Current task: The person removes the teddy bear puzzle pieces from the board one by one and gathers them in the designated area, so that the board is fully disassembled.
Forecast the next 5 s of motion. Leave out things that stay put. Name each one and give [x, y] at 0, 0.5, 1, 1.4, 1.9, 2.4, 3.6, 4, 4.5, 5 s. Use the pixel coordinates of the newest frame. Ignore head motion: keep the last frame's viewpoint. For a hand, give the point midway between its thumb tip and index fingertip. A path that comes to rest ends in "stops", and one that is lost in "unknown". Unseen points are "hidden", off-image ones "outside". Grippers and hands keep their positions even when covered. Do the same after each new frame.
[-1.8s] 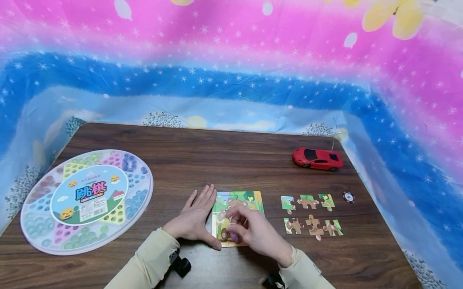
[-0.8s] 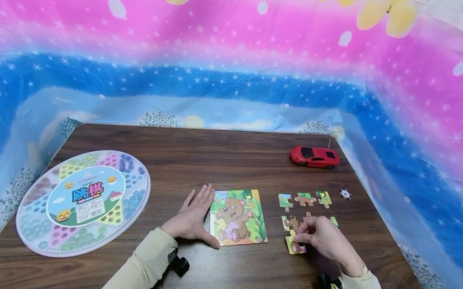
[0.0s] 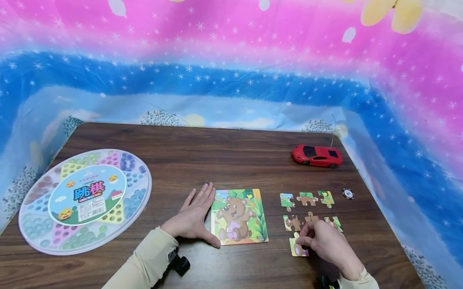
right hand: [291, 236] [293, 237] [293, 234] [287, 227] [266, 214] [247, 215] [241, 223] stops

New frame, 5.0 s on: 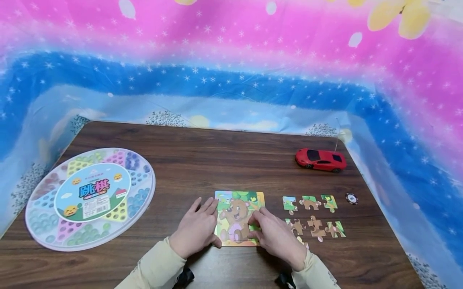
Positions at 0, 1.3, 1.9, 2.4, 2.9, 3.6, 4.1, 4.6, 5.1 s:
left hand: [213, 231] [217, 216] unknown

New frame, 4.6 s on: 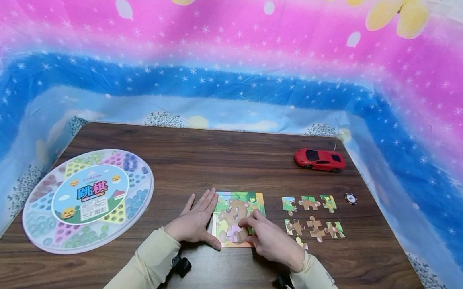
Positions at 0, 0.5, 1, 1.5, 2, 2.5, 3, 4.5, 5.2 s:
puzzle piece with pink bear belly: [238, 234] [238, 233] [236, 233] [276, 216] [320, 238] [320, 252] stops
right hand: [238, 228] [238, 229] [236, 228] [275, 212] [316, 229] [316, 242] stops

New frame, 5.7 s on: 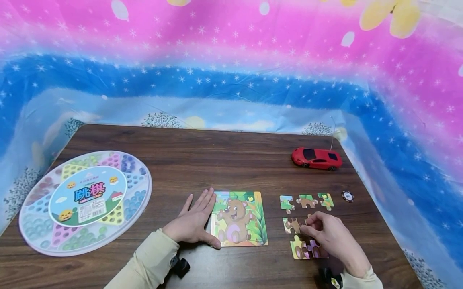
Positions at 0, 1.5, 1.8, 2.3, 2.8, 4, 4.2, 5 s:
green leafy corner puzzle piece: [255, 233] [255, 233] [255, 233] [255, 233] [255, 232] [255, 232] [254, 232] [284, 226]
right hand: [296, 223] [257, 220] [255, 219] [251, 222] [252, 224] [254, 227] [253, 227] [279, 217]

